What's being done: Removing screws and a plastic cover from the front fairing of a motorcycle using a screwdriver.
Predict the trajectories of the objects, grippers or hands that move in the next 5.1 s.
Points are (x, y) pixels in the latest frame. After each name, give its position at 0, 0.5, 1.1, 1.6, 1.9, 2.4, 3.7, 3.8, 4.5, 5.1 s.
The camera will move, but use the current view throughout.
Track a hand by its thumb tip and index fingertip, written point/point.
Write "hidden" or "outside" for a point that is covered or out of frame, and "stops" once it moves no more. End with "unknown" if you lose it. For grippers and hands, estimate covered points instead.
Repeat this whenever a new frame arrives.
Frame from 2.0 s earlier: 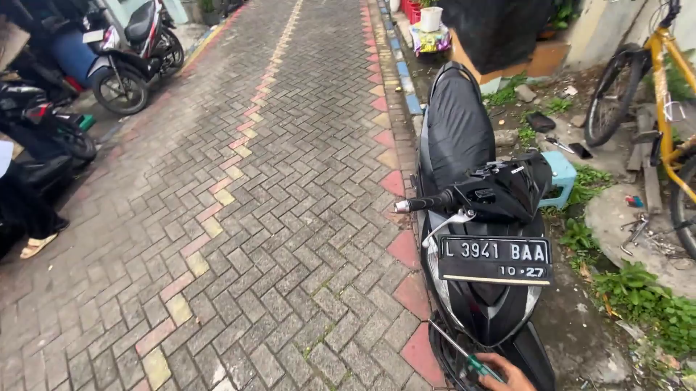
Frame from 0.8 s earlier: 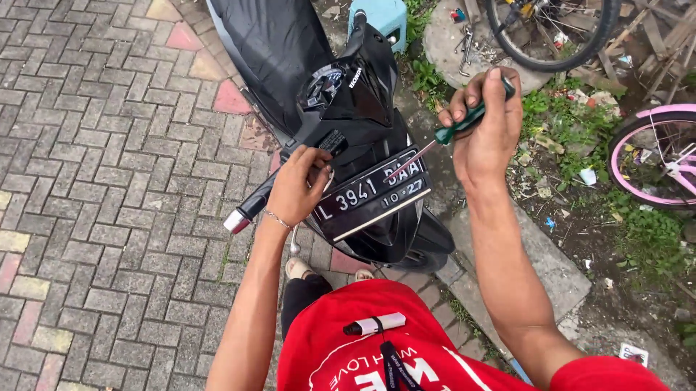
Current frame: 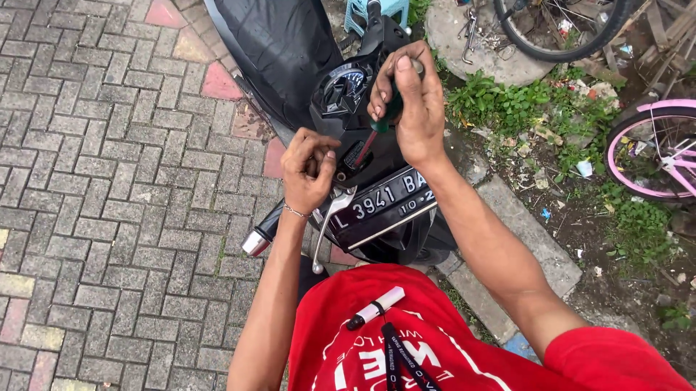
green-handled screwdriver: (384, 117) (383, 121) (347, 112) (363, 93) (368, 92) (355, 93) (348, 88) (353, 93) (371, 102) (365, 94)
left hand: (331, 150)/(337, 147) (327, 151)/(337, 150) (354, 155)/(349, 142) (363, 141)/(358, 142) (363, 142)/(358, 139) (360, 148)/(358, 146) (358, 156)/(349, 147) (360, 155)/(348, 149) (361, 162)/(361, 152) (360, 161)/(358, 153)
right hand: (398, 64)/(391, 72) (393, 67)/(387, 73) (335, 104)/(326, 75) (387, 40)/(360, 77) (387, 41)/(364, 80) (365, 46)/(352, 82) (333, 88)/(358, 67) (329, 94)/(362, 59) (360, 112)/(380, 56) (362, 104)/(377, 53)

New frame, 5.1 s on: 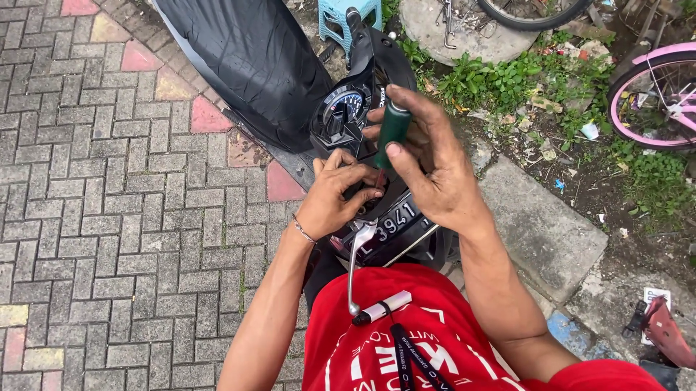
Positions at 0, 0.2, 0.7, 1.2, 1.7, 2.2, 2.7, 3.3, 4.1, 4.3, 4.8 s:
green-handled screwdriver: (389, 141) (393, 154) (393, 149) (389, 143) (395, 150) (394, 149) (395, 155) (391, 145) (407, 137) (409, 137) (395, 136)
left hand: (383, 195)/(378, 186) (388, 200)/(376, 187) (387, 202)/(374, 189) (375, 197)/(375, 194) (368, 202)/(376, 188) (364, 200)/(374, 192) (359, 198)/(376, 190) (381, 197)/(377, 193) (382, 197)/(377, 191) (381, 195)/(386, 184) (382, 208)/(382, 183)
right hand: (388, 152)/(395, 95) (377, 154)/(388, 111) (377, 154)/(389, 107) (386, 152)/(390, 96) (389, 154)/(392, 113) (389, 154)/(397, 112) (388, 141)/(394, 110) (394, 136)/(389, 93) (393, 138)/(409, 105) (397, 140)/(402, 99) (394, 146)/(398, 96)

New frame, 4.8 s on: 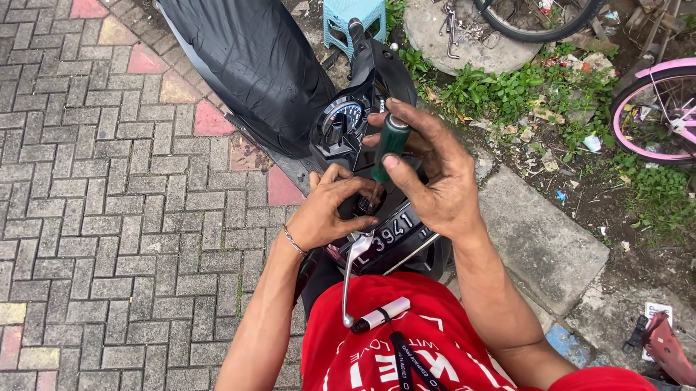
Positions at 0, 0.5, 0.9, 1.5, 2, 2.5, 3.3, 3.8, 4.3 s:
green-handled screwdriver: (388, 152) (396, 162) (395, 166) (389, 169) (391, 164) (393, 162) (381, 172) stops
left hand: (377, 220)/(378, 195) (366, 215)/(375, 199) (368, 214)/(374, 200) (370, 214)/(374, 200) (370, 214)/(376, 198) (379, 219)/(374, 202) (381, 207)/(372, 205) (377, 205)/(377, 204) (375, 207)/(377, 208)
right hand: (387, 162)/(392, 112) (389, 158)/(400, 119) (388, 165)/(396, 129) (384, 171)/(391, 128) (387, 168)/(398, 116) (397, 163)/(403, 117) unknown

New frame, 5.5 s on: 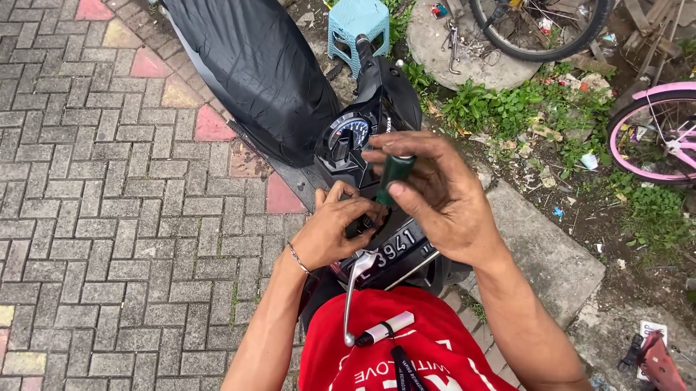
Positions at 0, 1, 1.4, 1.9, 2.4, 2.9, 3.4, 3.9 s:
green-handled screwdriver: (393, 182) (473, 210) (481, 247) (496, 252) (496, 253) (463, 159) (424, 150) (415, 155)
left hand: (374, 232)/(377, 221) (383, 223)/(383, 222) (323, 141)/(321, 137) (322, 130)/(329, 133) (371, 227)/(373, 220) (379, 170)/(387, 164) (390, 191)/(400, 177) (392, 190)/(397, 182)
right hand: (395, 185)/(388, 153) (500, 191)/(507, 172) (502, 231)/(506, 214) (519, 239)/(524, 222) (507, 224)/(502, 214) (497, 138)/(508, 119) (446, 130)/(447, 113) (423, 136)/(429, 124)

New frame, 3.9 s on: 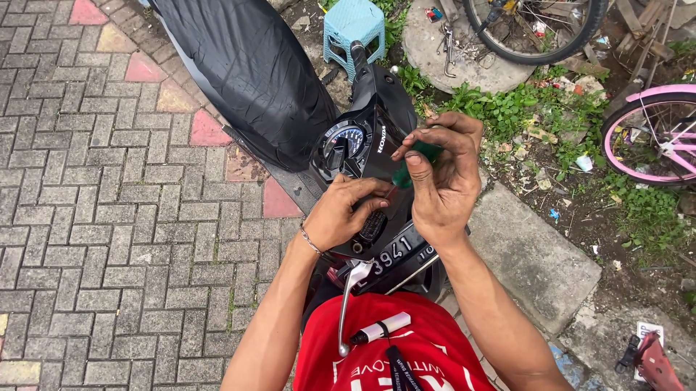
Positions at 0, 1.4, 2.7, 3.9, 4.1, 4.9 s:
green-handled screwdriver: (409, 168) (398, 178) (393, 163) (396, 154) (397, 152) (410, 152)
left hand: (387, 201)/(392, 193) (389, 207)/(391, 197) (385, 206)/(388, 194) (394, 208)/(375, 198) (392, 210)/(380, 195) (378, 201)/(384, 202)
right hand: (417, 150)/(423, 138) (408, 129)/(399, 170) (410, 151)/(402, 122) (393, 160)/(434, 133) (396, 157)/(426, 129) (407, 152)/(427, 129)

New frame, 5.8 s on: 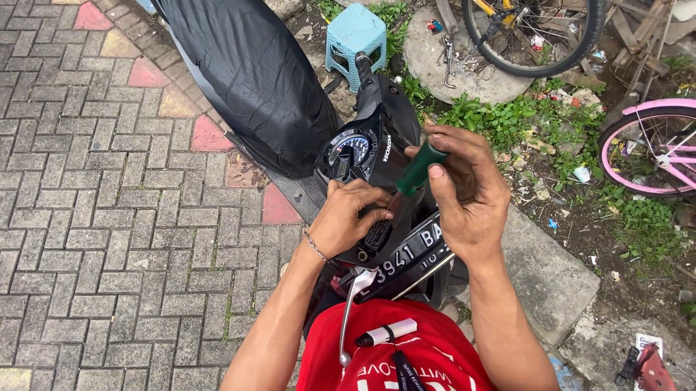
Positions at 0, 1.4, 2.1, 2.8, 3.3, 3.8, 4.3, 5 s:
green-handled screwdriver: (415, 174) (419, 167) (431, 169) (413, 177) (421, 174) (426, 174) stops
left hand: (393, 216)/(392, 206) (375, 226)/(378, 218) (375, 225)/(377, 219) (377, 223)/(379, 216) stops
right hand: (429, 162)/(431, 141) (411, 171)/(434, 129) (443, 155)/(461, 115) (415, 174)/(427, 130) (438, 168)/(437, 124) (425, 175)/(442, 130) (432, 169)/(448, 128) (430, 172)/(441, 142)

